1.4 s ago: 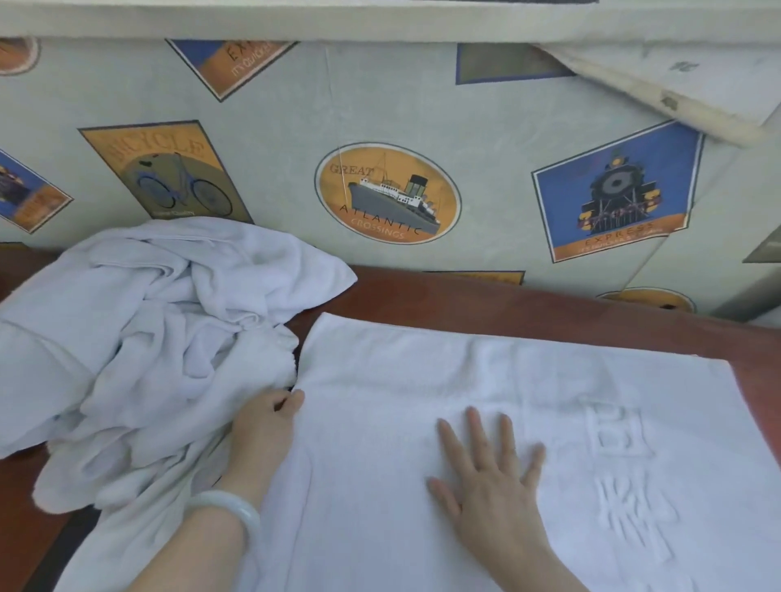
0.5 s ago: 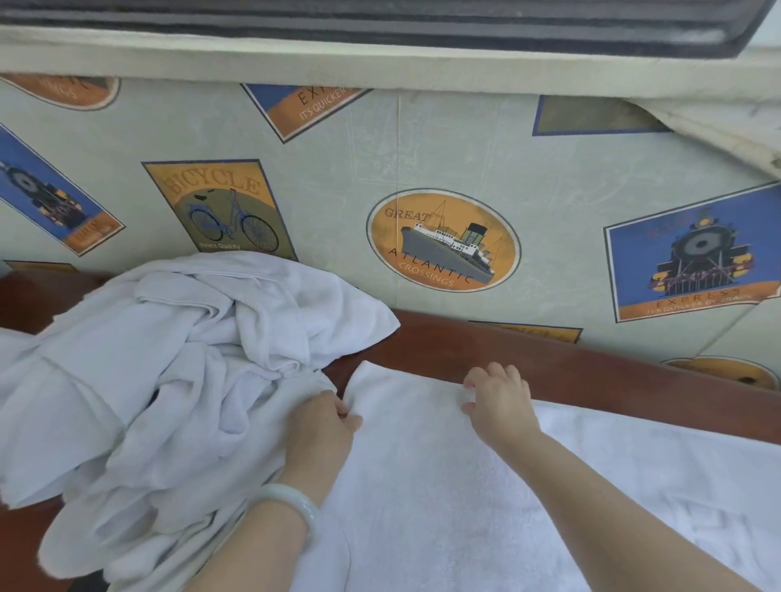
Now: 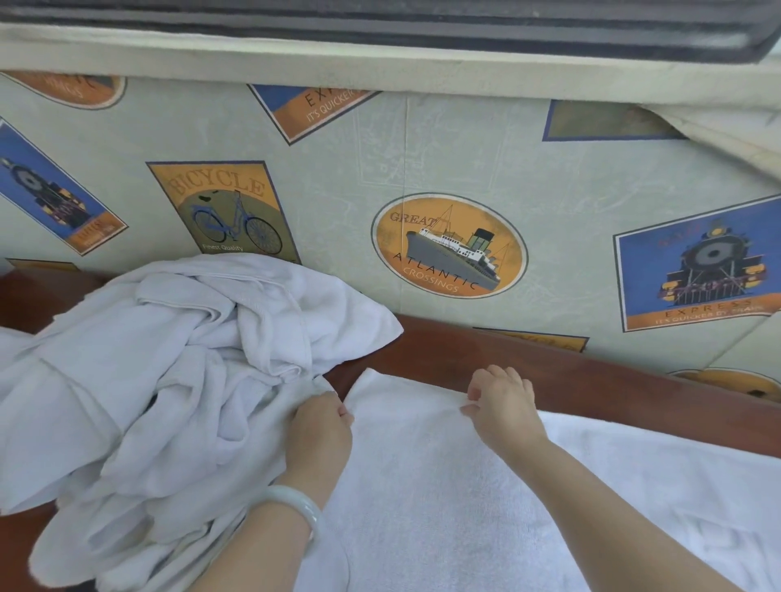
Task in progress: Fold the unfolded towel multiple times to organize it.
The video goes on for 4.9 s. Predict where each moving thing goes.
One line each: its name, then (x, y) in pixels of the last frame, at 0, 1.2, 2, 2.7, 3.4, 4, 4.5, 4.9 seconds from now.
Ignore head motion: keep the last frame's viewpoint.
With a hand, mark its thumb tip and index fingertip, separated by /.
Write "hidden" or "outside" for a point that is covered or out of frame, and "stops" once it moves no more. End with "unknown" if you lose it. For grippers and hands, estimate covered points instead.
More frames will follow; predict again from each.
white towel with embossed lettering: (561, 531) (528, 517) outside stops
left hand: (343, 410)/(342, 416) (357, 370)/(353, 367) (482, 442)/(451, 420) (615, 513)/(595, 464) (514, 492)/(485, 431) outside outside outside
right hand: (464, 399)/(471, 394) (435, 389)/(444, 386) (697, 503)/(689, 464) (776, 512)/(743, 450) (691, 543)/(692, 485) outside outside unknown

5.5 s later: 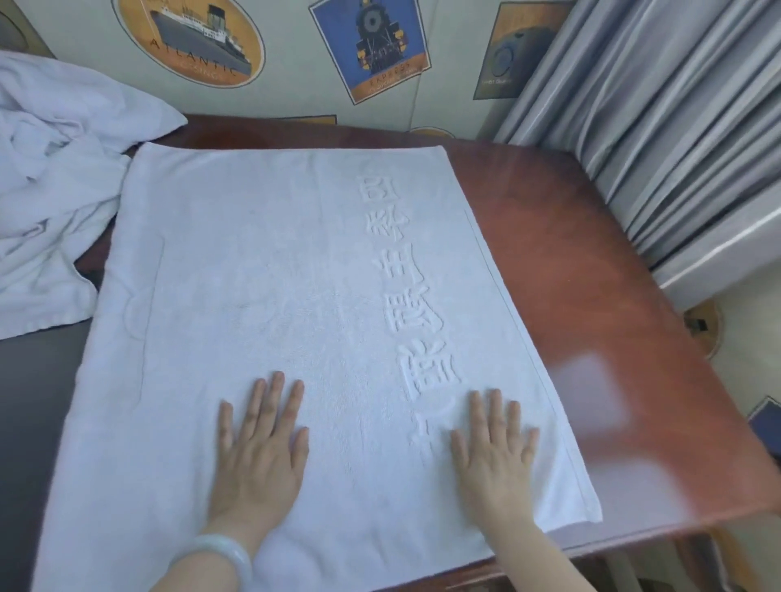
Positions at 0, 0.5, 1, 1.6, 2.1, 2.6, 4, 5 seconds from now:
white towel with embossed lettering: (311, 317) (311, 317) (311, 317) (311, 317) (340, 308) (316, 311) (328, 269) (319, 265)
left hand: (299, 426)/(291, 392) (307, 448)/(296, 404) outside/(82, 576) outside outside outside (128, 209)/(134, 200) (161, 168)/(172, 177)
right hand: (459, 426)/(482, 395) (492, 474)/(513, 431) (388, 515)/(423, 458) outside (393, 549)/(366, 535) (539, 515)/(534, 503) (464, 190)/(469, 184) (420, 170)/(419, 170)

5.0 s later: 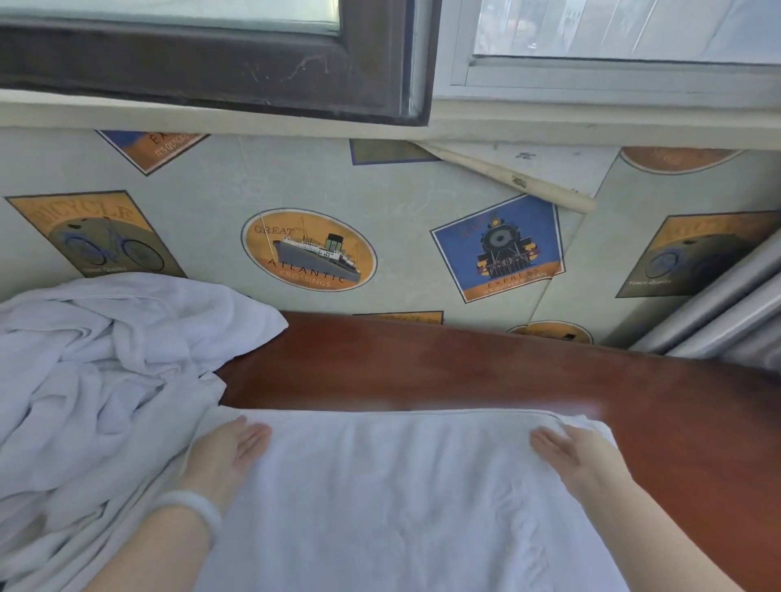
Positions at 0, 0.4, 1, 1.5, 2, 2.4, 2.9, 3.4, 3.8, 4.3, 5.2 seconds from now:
white towel with embossed lettering: (409, 513) (402, 546) outside outside outside outside outside outside outside outside outside
left hand: (246, 418)/(257, 419) (344, 558)/(340, 523) outside/(332, 550) outside outside outside outside outside outside outside outside
right hand: (563, 430)/(559, 422) (483, 549)/(480, 509) outside/(492, 541) outside outside outside outside outside outside outside outside

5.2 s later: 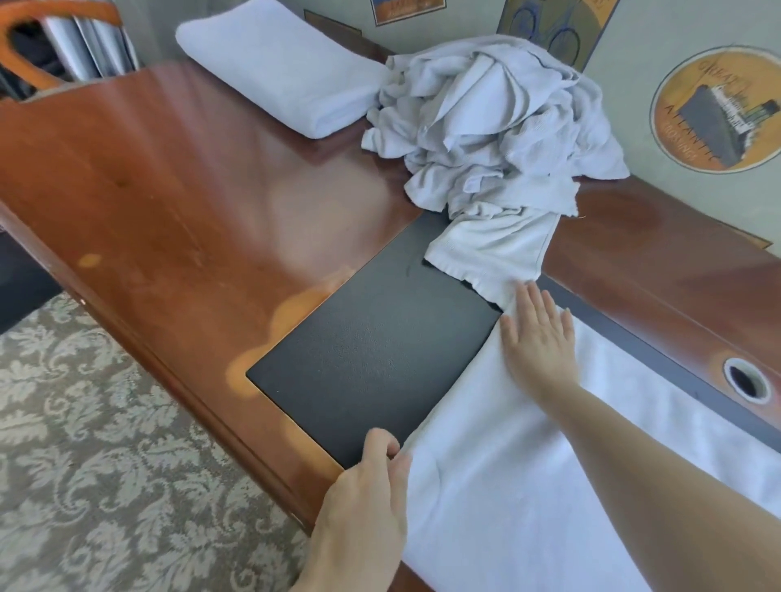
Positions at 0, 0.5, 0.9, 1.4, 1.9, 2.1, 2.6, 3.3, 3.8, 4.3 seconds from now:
white towel with embossed lettering: (604, 500) (665, 560) (665, 560) (665, 560) outside outside outside (700, 537) (669, 514) (671, 509)
left hand: (404, 444)/(398, 452) (486, 440)/(479, 393) (515, 440)/(509, 383) outside outside outside outside outside outside outside
right hand: (512, 316)/(527, 283) (533, 352)/(562, 321) (687, 550)/(707, 502) outside outside outside outside outside outside outside

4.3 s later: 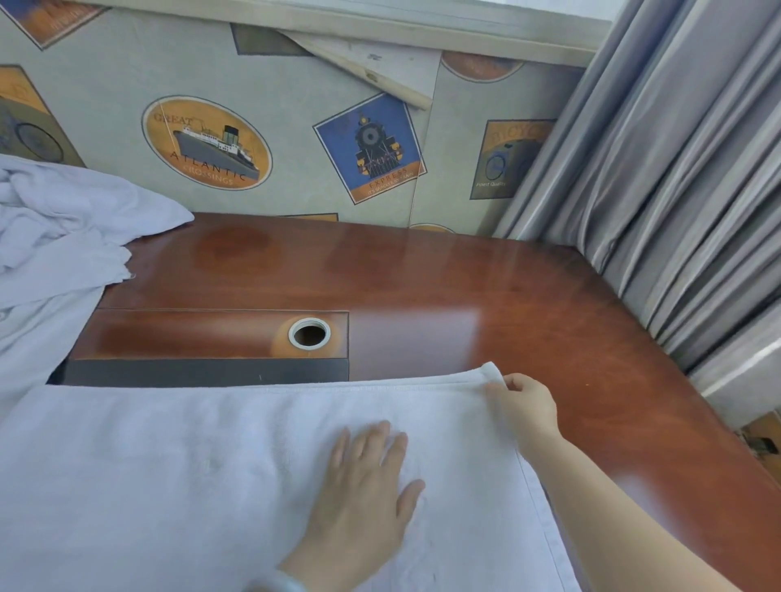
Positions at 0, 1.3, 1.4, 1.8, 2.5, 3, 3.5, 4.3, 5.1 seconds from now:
white towel with embossed lettering: (262, 500) (264, 528) (264, 528) (264, 528) (264, 528) (264, 528) (287, 535) (265, 550) (207, 561)
left hand: (411, 490)/(394, 453) (214, 459)/(204, 422) (187, 446)/(173, 393) (173, 446)/(152, 400) (302, 516)/(290, 458) (493, 518)/(496, 466) (563, 459)/(512, 413) (448, 430)/(474, 424) (272, 467)/(288, 429)
right hand: (493, 380)/(495, 400) (396, 441)/(405, 394) (401, 436)/(412, 388) (379, 451)/(394, 402) (513, 551)/(530, 492) outside/(558, 543) outside outside outside

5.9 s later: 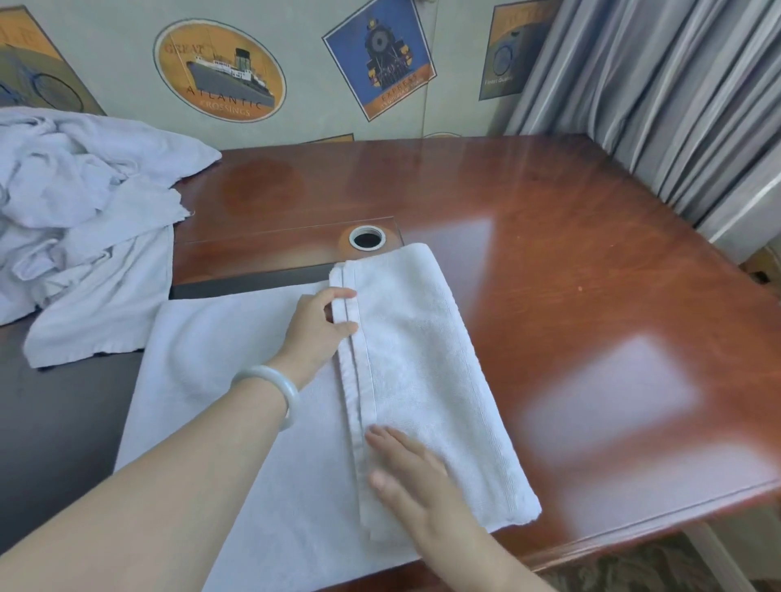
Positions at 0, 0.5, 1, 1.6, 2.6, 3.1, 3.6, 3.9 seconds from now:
white towel with embossed lettering: (323, 409) (331, 411) (327, 413) (317, 408) (329, 417) (324, 400) (356, 362) (347, 360)
left hand: (356, 327)/(360, 297) (365, 327)/(366, 305) (352, 343)/(345, 307) (363, 370)/(356, 339) (367, 337)/(351, 289) (386, 350)/(356, 314) (368, 391)/(347, 367) (391, 379)/(363, 348)
right hand: (370, 487)/(363, 428) (393, 409)/(421, 372) (428, 403)/(433, 347) (422, 420)/(433, 371) (432, 276)/(442, 287) (409, 298)/(411, 269) (454, 391)/(438, 353) (506, 347)/(505, 320)

